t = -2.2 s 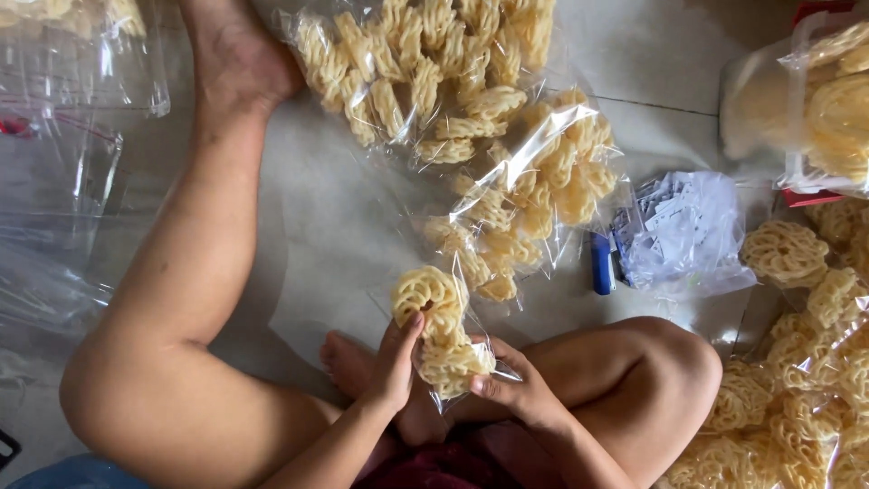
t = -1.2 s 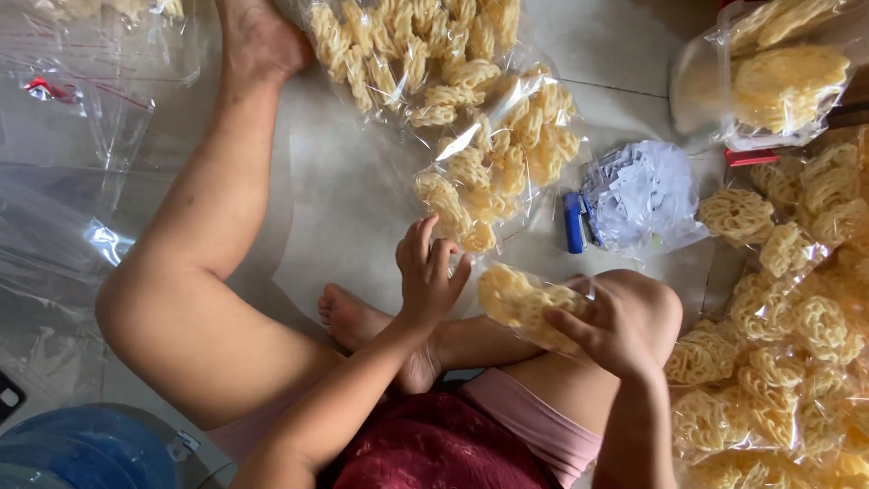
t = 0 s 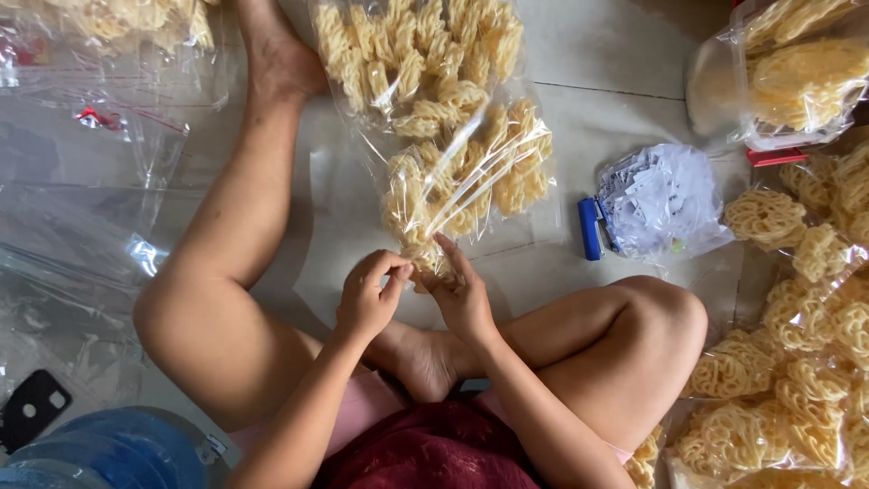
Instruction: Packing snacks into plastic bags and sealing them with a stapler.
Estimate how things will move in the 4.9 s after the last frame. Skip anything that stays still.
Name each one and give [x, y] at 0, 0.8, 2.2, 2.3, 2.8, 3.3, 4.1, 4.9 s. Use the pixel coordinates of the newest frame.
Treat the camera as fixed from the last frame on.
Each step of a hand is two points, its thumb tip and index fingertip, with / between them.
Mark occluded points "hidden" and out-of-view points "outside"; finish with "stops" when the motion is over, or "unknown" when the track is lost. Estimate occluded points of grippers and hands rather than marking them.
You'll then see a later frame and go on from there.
large clear bag of cracker packets: [437, 122] [436, 138] [426, 133] [427, 138] [434, 137] [430, 118] [443, 119] [474, 111]
left hand: [413, 264]/[410, 264] [412, 224]/[398, 232] [432, 240]/[377, 191] [471, 234]/[459, 180] [501, 259]/[524, 222] [554, 192]/[571, 170] [430, 279]/[419, 244] [424, 194]/[398, 161]
right hand: [419, 277]/[435, 235] [423, 260]/[438, 240] [479, 281]/[480, 275] [497, 273]/[495, 268] [511, 235]/[519, 220] [551, 196]/[565, 182] [627, 168]/[627, 157] [663, 191]/[664, 193]

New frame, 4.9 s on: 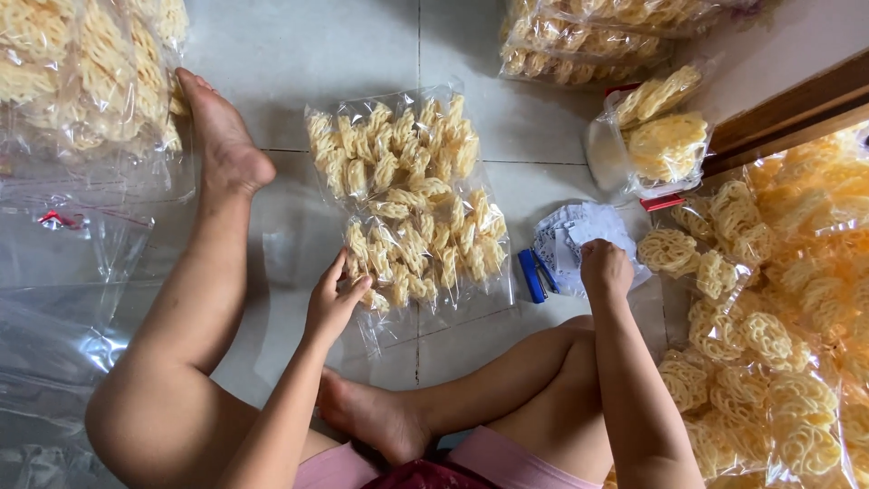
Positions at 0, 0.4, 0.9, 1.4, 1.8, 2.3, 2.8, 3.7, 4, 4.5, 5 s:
large clear bag of cracker packets: [407, 204] [404, 212] [404, 212] [404, 212] [404, 212] [404, 212] [404, 212] [404, 212] [404, 212] [402, 210] [445, 204]
white printed paper label: hidden hidden [549, 246] [407, 352] [481, 334] [458, 339] [449, 388] [455, 301] [492, 343] [507, 334] [710, 231]
left hand: [373, 279]/[345, 250] [348, 310]/[339, 286] [371, 342]/[369, 318] [407, 349]/[413, 366] [413, 372]/[428, 379] [446, 376]/[449, 409] [394, 349]/[412, 321] [393, 340]/[385, 335] [382, 343]/[338, 308] [366, 334]/[338, 304] [268, 192]/[274, 117]
right hand: [585, 249]/[587, 251] [584, 252]/[589, 258] [548, 282]/[547, 279] [421, 354]/[432, 341] [492, 319]/[486, 336] [476, 322]/[477, 339] [455, 359]/[462, 359] [479, 315]/[475, 314] [518, 331]/[513, 327] [493, 302]/[515, 301] [687, 184]/[666, 179]

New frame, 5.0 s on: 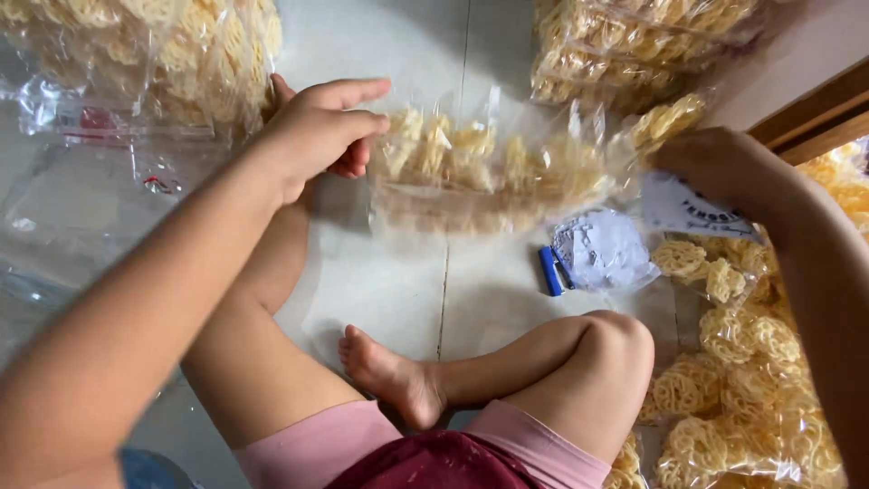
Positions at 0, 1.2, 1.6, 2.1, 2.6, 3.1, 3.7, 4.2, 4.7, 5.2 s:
large clear bag of cracker packets: [489, 170] [559, 257] [497, 236] [511, 249] [519, 257] [528, 248] [522, 247] [518, 227] [521, 205] [527, 196]
white printed paper label: [695, 206] [627, 221] [507, 288] [509, 313] [495, 318] hidden hidden hidden hidden hidden
left hand: [378, 129]/[380, 86] [469, 293]/[455, 293] [444, 297]/[440, 293] [466, 311]/[458, 306] [461, 322]/[452, 315] [393, 323]/[393, 270] [389, 266]/[393, 242] [401, 260]/[397, 247] [389, 241]/[389, 232] [397, 255]/[396, 224]
right hand: [676, 169]/[661, 167] [664, 138]/[674, 158] [524, 283]/[513, 270] [528, 319]/[514, 297] [538, 325]/[524, 318] [618, 348]/[610, 321] [659, 304]/[658, 289] [654, 280]/[651, 279] [670, 287]/[667, 287] [628, 281]/[624, 280]

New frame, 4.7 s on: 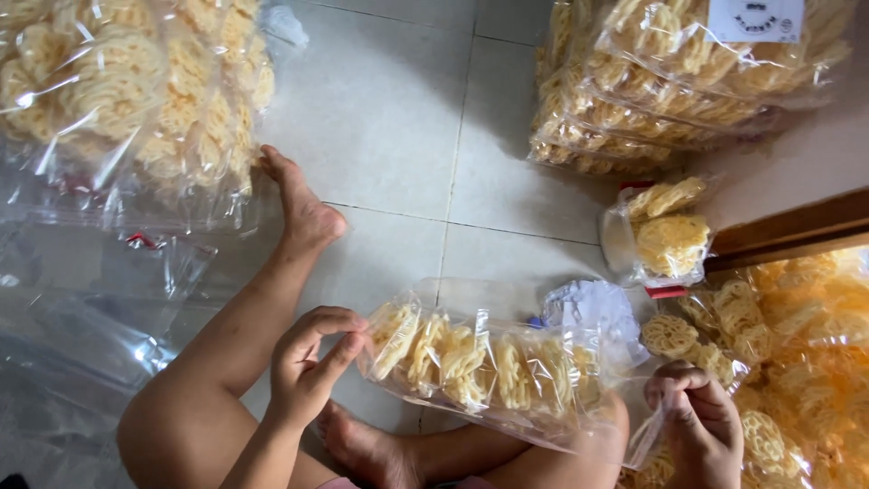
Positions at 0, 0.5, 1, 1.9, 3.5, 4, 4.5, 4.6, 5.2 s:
large clear bag of cracker packets: [489, 367] [488, 372] [501, 400] [497, 406] [493, 385] [488, 393] stops
thin adhesive backing strip: hidden hidden hidden [406, 402] [731, 414] hidden hidden hidden hidden
left hand: [358, 345]/[359, 333] [363, 370]/[367, 325] [397, 383]/[397, 370] [396, 401]/[391, 398] [351, 399]/[354, 390] [327, 404]/[336, 395] [333, 395]/[346, 391] [332, 397]/[343, 394] [340, 407]/[355, 359]
right hand: [668, 390]/[665, 390] [621, 384]/[617, 383] [404, 425]/[438, 362] [411, 420]/[408, 397] [775, 402]/[767, 407] unknown

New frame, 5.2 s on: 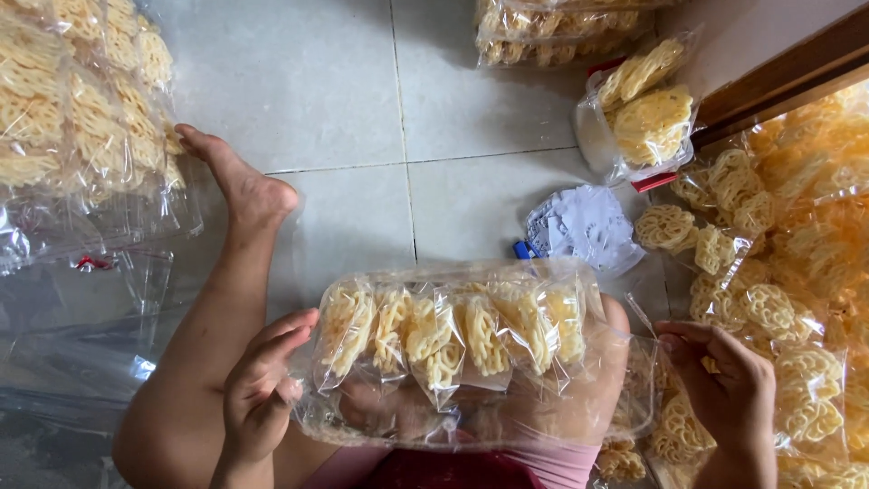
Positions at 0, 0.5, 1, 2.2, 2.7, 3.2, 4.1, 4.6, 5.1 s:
large clear bag of cracker packets: [459, 346] [463, 348] [457, 361] [443, 365] [445, 357] [430, 369] [437, 360] [432, 319] [439, 342]
left hand: [297, 387]/[307, 336] [310, 377]/[313, 340] [313, 374]/[311, 362] [286, 380]/[294, 368] [282, 382]/[287, 378] [262, 395]/[271, 379] [295, 393]/[293, 360] [283, 339]/[291, 332] [295, 370]/[284, 315]
right hand: [668, 344]/[667, 324] [659, 360]/[641, 330] [593, 357]/[596, 331] [594, 366]/[538, 324] [455, 370]/[363, 369] [732, 327]/[725, 317] [586, 343]/[582, 320] [602, 303]/[599, 301] [594, 327]/[585, 313]

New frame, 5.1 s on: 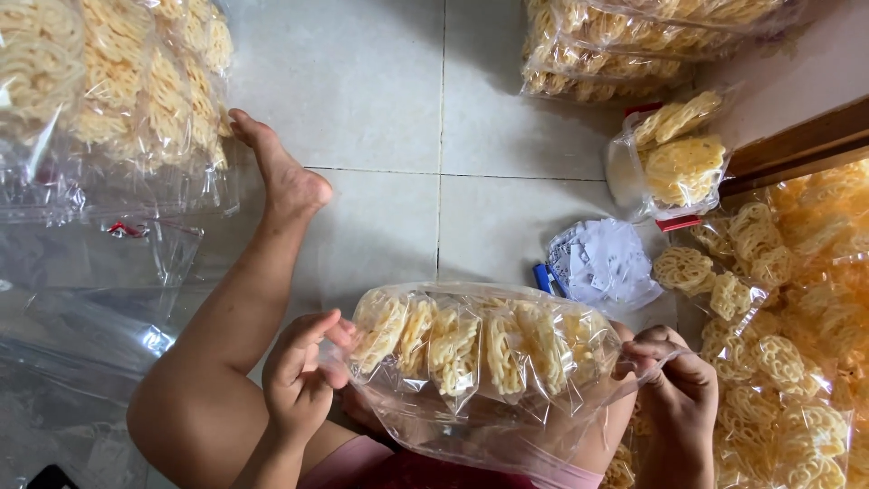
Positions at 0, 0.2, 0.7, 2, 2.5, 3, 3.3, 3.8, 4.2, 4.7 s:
large clear bag of cracker packets: [486, 360] [489, 363] [482, 358] [478, 372] [485, 407] [432, 415] [423, 419] [421, 422] [416, 411] [417, 393]
left hand: [346, 372]/[338, 315] [359, 366]/[352, 330] [333, 353]/[338, 337] [312, 385]/[325, 369] [329, 421]/[330, 422] [285, 479]/outside outside outside outside [292, 478]/outside
right hand: [639, 363]/[630, 348] [648, 369]/[638, 354] [668, 356]/[655, 348] [689, 385]/[662, 373] [692, 430]/[675, 410] [601, 448]/[591, 466] [573, 460]/[567, 483] [562, 455]/[553, 485] [549, 462]/outside [529, 455]/[524, 476]

